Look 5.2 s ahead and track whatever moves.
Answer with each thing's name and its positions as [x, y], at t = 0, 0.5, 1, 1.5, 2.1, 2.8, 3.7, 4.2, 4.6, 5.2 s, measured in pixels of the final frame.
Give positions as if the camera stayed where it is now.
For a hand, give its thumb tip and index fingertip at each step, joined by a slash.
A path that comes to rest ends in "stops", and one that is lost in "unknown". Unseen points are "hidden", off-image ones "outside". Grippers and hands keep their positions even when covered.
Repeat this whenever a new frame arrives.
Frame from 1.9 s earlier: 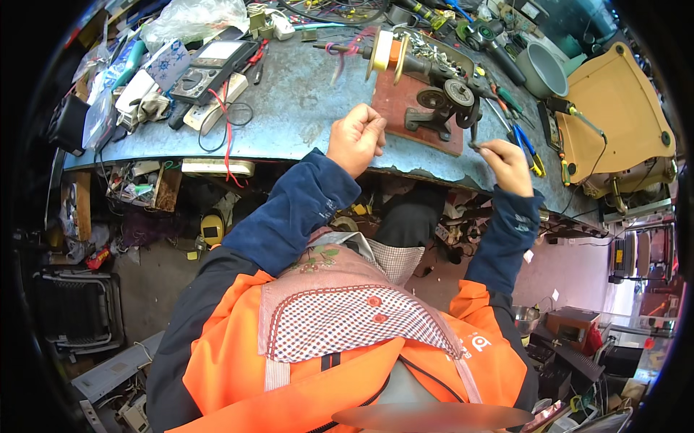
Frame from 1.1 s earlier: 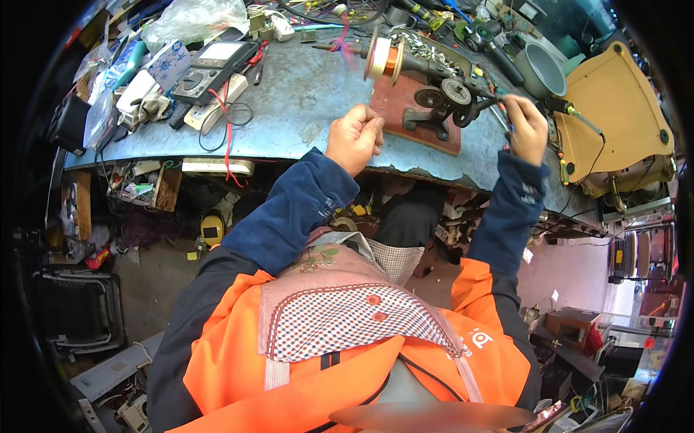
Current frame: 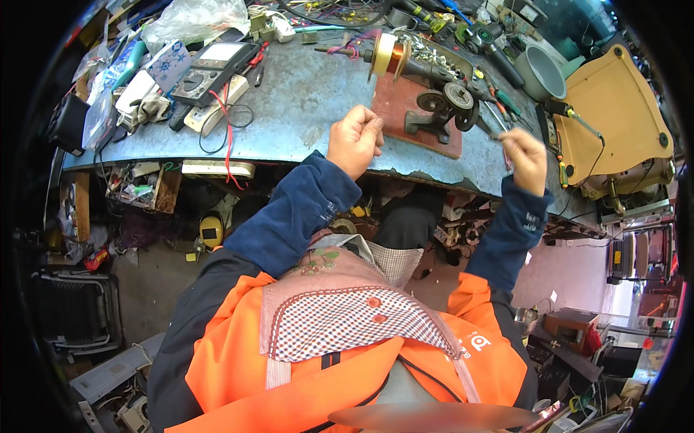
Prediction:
black metal crank handle of coil winder: [486, 128] [478, 135] [468, 128] [475, 107] [474, 106] [469, 126] [486, 106] [487, 125] [467, 127] [469, 132]
right hand: [503, 142]/[499, 138] [490, 155]/[487, 152] [474, 142]/[474, 141] [482, 108]/[482, 104] [480, 109]/[483, 106] [470, 139]/[469, 133] [505, 104]/[502, 98] [505, 135]/[499, 132] [473, 138]/[473, 133] [474, 150]/[471, 147]

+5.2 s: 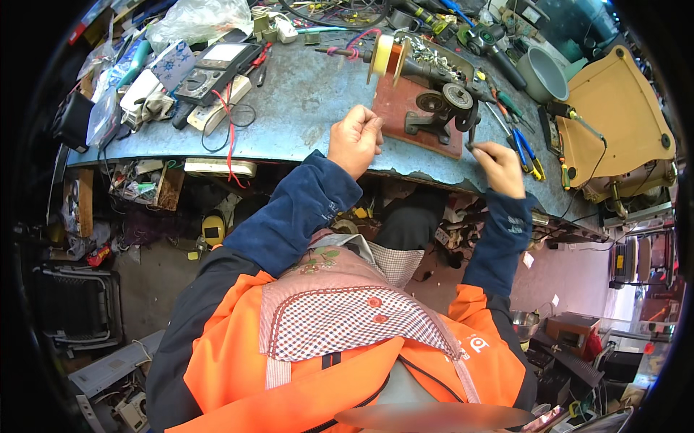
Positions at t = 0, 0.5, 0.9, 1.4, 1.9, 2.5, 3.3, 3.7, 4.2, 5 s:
black metal crank handle of coil winder: [472, 134] [473, 126] [489, 106] [490, 119] [478, 136] [487, 128] [486, 99] [491, 122] [478, 137] [488, 108]
right hand: [477, 153]/[474, 150] [477, 132]/[476, 130] [504, 105]/[500, 100] [506, 127]/[503, 121] [495, 151]/[491, 149] [502, 137]/[499, 134] [499, 100]/[495, 98] [510, 135]/[507, 130] [493, 154]/[489, 149] [511, 103]/[507, 99]

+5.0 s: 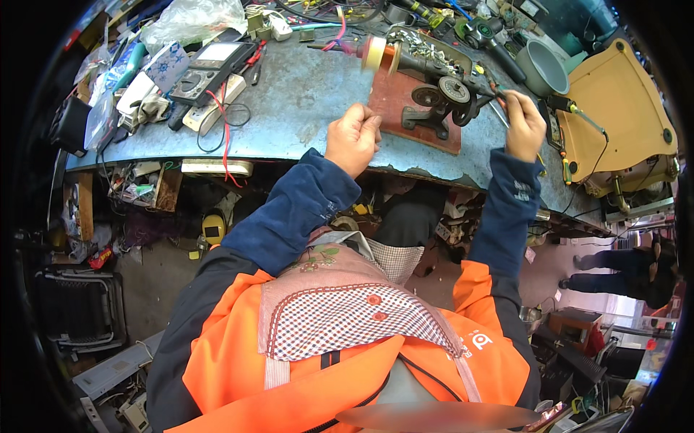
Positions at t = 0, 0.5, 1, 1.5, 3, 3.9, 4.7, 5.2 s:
black metal crank handle of coil winder: [486, 101] [490, 122] [475, 112] [476, 114] [470, 114] [466, 109] [464, 107] [461, 106]
bobbin with copper wire and yellow tape: [381, 55] [384, 52] [384, 53] [386, 57] [366, 55] [356, 48] [348, 45] [344, 47]
left hand: [378, 119]/[377, 126] [381, 121]/[379, 127] [378, 120]/[375, 127] [378, 119]/[377, 126] [374, 117]/[373, 125] [377, 117]/[374, 117] [367, 111]/[372, 106] [366, 114]/[367, 116]
right hand: [509, 96]/[505, 91] [508, 132]/[505, 130] [480, 109]/[474, 112] [478, 112]/[475, 118] [477, 116]/[473, 120] [472, 112]/[468, 115] stops

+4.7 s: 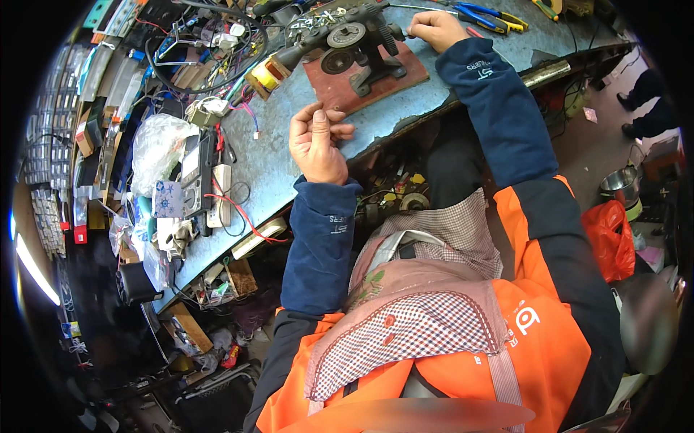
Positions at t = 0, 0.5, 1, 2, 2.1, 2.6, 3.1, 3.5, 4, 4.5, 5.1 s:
black metal crank handle of coil winder: [402, 32] [399, 34] [417, 30] [416, 29] [420, 46] [403, 6] [415, 18] [419, 45] [401, 8] [407, 8] [407, 10]
bobbin with copper wire and yellow tape: [268, 76] [266, 79] [308, 53] [303, 53] [296, 54] [306, 56] [296, 58] [299, 51] [304, 55] [299, 52] [298, 57]
left hand: [317, 113]/[319, 105] [318, 116]/[322, 117] [330, 112]/[338, 115] stops
right hand: [409, 29]/[413, 33] [405, 31]/[408, 33] [421, 29]/[425, 36] [422, 31]/[424, 30] [441, 52]/[438, 50] [413, 6]/[409, 1] [435, 1]/[431, 5] [438, 53]/[438, 51] [410, 10]/[407, 3] outside outside

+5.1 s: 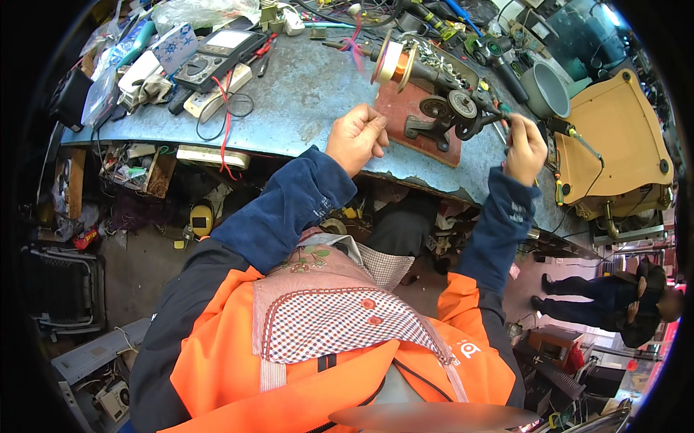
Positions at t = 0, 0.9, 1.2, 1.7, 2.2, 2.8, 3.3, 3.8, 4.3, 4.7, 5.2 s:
black metal crank handle of coil winder: [492, 119] [477, 128] [489, 133] [475, 147] [474, 134] [477, 128] [490, 109] [489, 135] [471, 144] [488, 109] [492, 125]
right hand: [517, 117]/[509, 115] [477, 133]/[478, 130] [505, 145]/[502, 142] [483, 165]/[480, 162] [475, 143]/[477, 141] [477, 133]/[478, 131] [505, 108]/[500, 106] [508, 146]/[502, 146] [477, 161]/[478, 159] [500, 108]/[496, 107] [513, 129]/[506, 128]

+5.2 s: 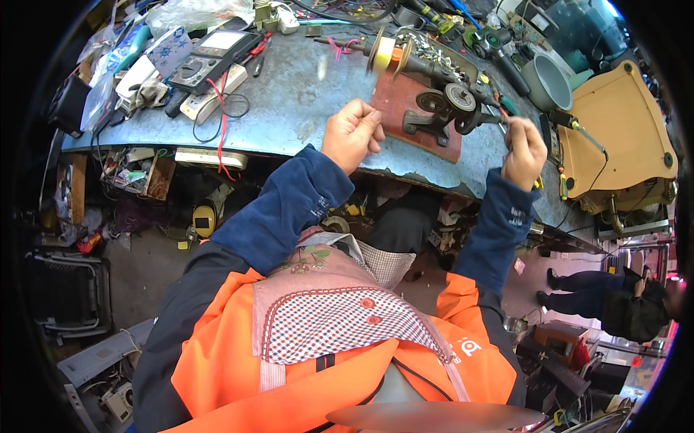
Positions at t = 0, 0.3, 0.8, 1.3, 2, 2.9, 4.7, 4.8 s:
black metal crank handle of coil winder: [492, 119] [478, 123] [489, 104] [492, 111] [492, 103] [474, 141] [472, 139] [489, 134]
right hand: [515, 123]/[507, 122] [477, 126]/[478, 124] [498, 105]/[497, 102] [514, 109]/[508, 108] [507, 99]/[502, 98] [480, 159]/[478, 156] [481, 152]/[478, 155] [507, 146]/[501, 147]

